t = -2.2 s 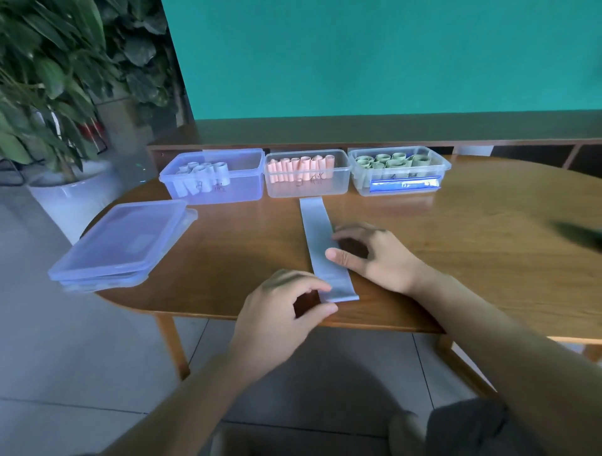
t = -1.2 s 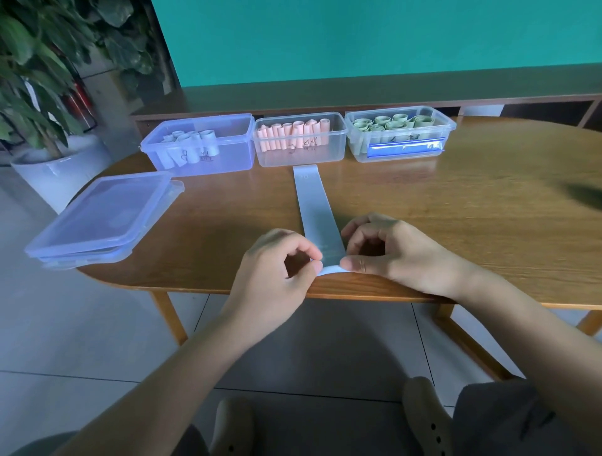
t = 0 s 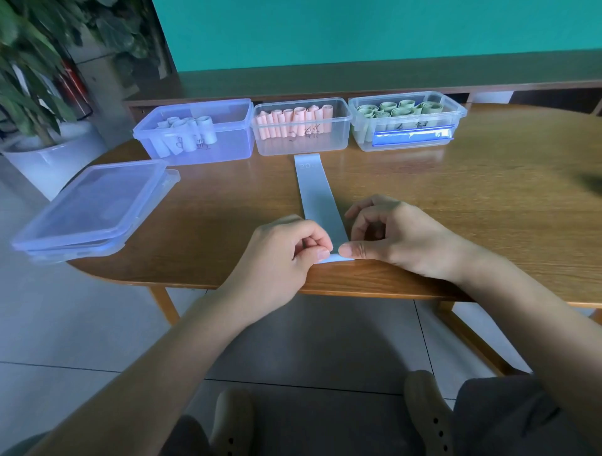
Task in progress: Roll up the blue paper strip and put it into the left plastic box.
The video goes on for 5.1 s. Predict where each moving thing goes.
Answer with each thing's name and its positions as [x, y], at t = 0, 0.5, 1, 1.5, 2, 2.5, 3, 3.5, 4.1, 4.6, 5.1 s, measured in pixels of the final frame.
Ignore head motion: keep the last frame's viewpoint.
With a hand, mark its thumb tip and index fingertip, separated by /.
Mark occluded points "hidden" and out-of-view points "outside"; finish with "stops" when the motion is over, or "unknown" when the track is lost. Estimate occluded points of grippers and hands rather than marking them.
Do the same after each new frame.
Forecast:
left hand: [321, 249]/[326, 251] [325, 251]/[329, 251] [327, 246]/[322, 245] [326, 246]/[327, 233] [320, 244]/[323, 244] [314, 242]/[315, 248] [318, 245]/[321, 239] [316, 240]/[320, 220] [307, 245]/[314, 240] [305, 244]/[315, 239] [306, 235]/[315, 230]
right hand: [340, 253]/[357, 249] [344, 260]/[339, 255] [342, 242]/[339, 246] [342, 246]/[335, 242] [341, 246]/[332, 243] [339, 246]/[338, 246] [338, 237]/[333, 237] [334, 236]/[330, 230] [333, 251]/[328, 238] [329, 253]/[326, 237] [331, 240]/[333, 238]

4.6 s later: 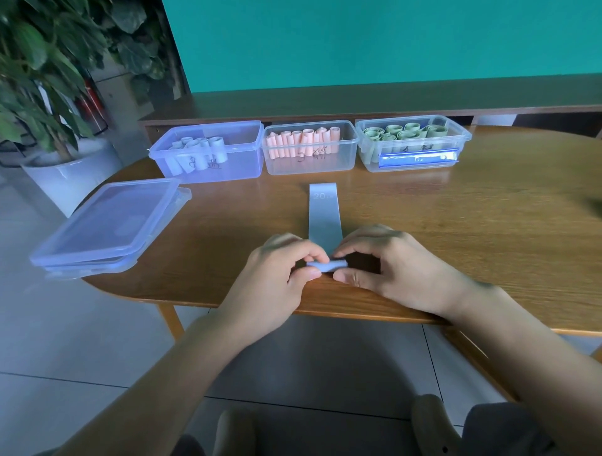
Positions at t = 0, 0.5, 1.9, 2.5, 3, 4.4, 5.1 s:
light blue paper strip: [325, 229] [325, 226] [324, 217] [327, 228] [326, 223] [327, 228] [328, 221]
left hand: [313, 265]/[323, 260] [313, 256]/[323, 251] [314, 243]/[316, 229] [317, 251]/[319, 249] [321, 250]/[323, 229] [319, 250]/[321, 235] [317, 235]/[322, 221]
right hand: [337, 275]/[333, 258] [338, 261]/[340, 259] [333, 249]/[329, 238] [341, 254]/[340, 251] [341, 247]/[339, 239] [341, 241]/[336, 234] [341, 233]/[336, 220]

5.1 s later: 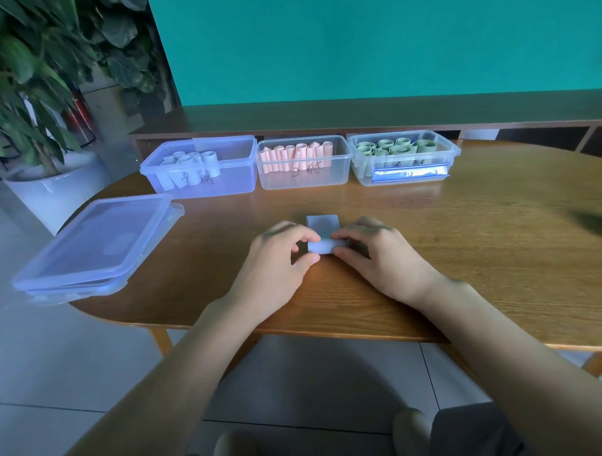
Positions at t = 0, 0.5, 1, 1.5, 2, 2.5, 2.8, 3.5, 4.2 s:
light blue paper strip: [325, 237] [323, 232] [323, 226] [323, 219] [321, 210] [321, 199] [307, 193] [197, 126] [223, 158]
left hand: [314, 252]/[318, 238] [317, 247]/[319, 228] [315, 232]/[318, 212] [318, 223]/[316, 205] [323, 214]/[322, 195] [318, 204]/[319, 191] [305, 200]/[305, 184] [178, 129]/[175, 122] [176, 147]/[177, 145]
right hand: [337, 249]/[332, 236] [338, 239]/[332, 231] [336, 230]/[331, 218] [333, 223]/[329, 211] [332, 205]/[325, 199] [328, 209]/[329, 192] [314, 203]/[313, 184] [204, 124]/[205, 120] [219, 156]/[228, 149]

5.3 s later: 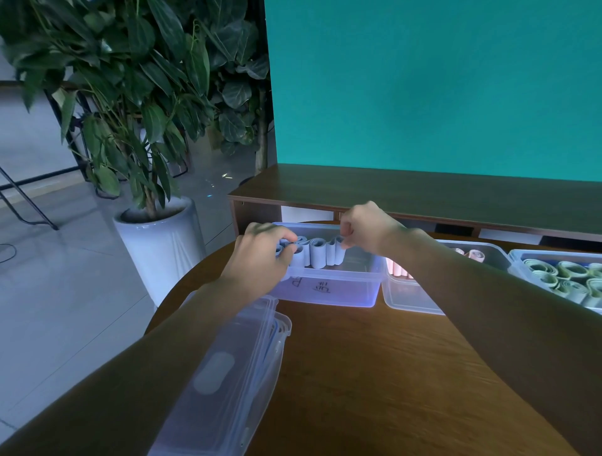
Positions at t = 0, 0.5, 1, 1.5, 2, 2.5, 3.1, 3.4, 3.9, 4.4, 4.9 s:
left hand: [290, 241]/[292, 236] [295, 240]/[300, 236] [391, 285]/[394, 271] outside outside outside outside outside/[599, 363] [388, 348]/[393, 337] [408, 324]/[404, 304] [426, 349]/[414, 324]
right hand: [345, 244]/[346, 239] [352, 241]/[355, 238] [468, 287]/[470, 293] outside unknown

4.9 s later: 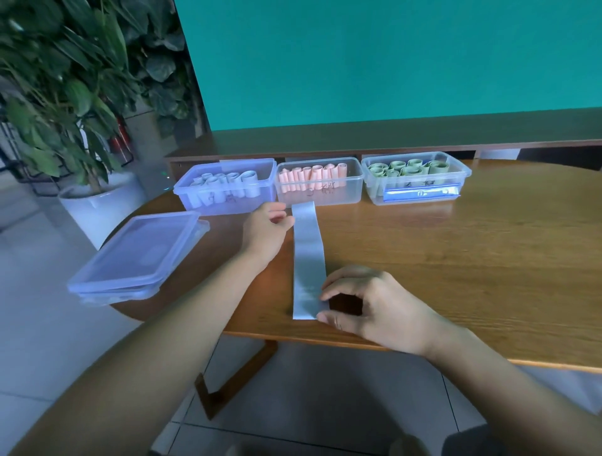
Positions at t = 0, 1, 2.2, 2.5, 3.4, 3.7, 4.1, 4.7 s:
light blue paper strip: [309, 260] [297, 269] [298, 268] [297, 267] [297, 262] [297, 260] [296, 256] [296, 251]
left hand: [290, 217]/[285, 205] [303, 311]/[297, 314] [302, 304]/[296, 310] [301, 301]/[299, 304] [302, 296]/[305, 299] [301, 299]/[305, 295] [302, 294]/[305, 283] [301, 282]/[304, 273]
right hand: [319, 317]/[320, 302] [324, 314]/[330, 319] [317, 306]/[326, 307] [316, 300]/[332, 304] [320, 300]/[323, 303] [318, 295]/[315, 291] [316, 291]/[311, 289] [316, 283]/[310, 276]

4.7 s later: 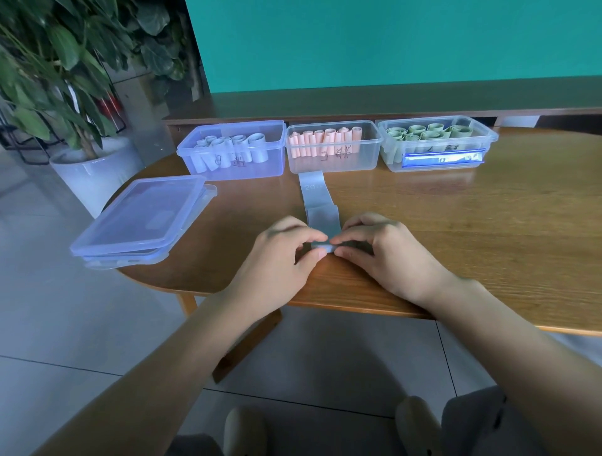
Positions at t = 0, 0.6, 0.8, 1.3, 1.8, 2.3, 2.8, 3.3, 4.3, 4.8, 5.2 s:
left hand: [322, 247]/[324, 238] [312, 243]/[322, 230] [315, 244]/[320, 230] [315, 233]/[318, 219] [317, 252]/[318, 249] [319, 253]/[320, 239] [315, 240]/[319, 234] [320, 233]/[323, 227] [320, 221]/[320, 213] [317, 220]/[320, 206] [313, 214]/[317, 196]
right hand: [337, 249]/[330, 242] [336, 244]/[329, 234] [336, 241]/[328, 232] [336, 234]/[328, 225] [341, 252]/[336, 244] [343, 251]/[336, 242] [341, 241]/[334, 237] [337, 238]/[331, 227] [339, 227]/[329, 214] [336, 217]/[328, 207] [338, 213]/[329, 203]

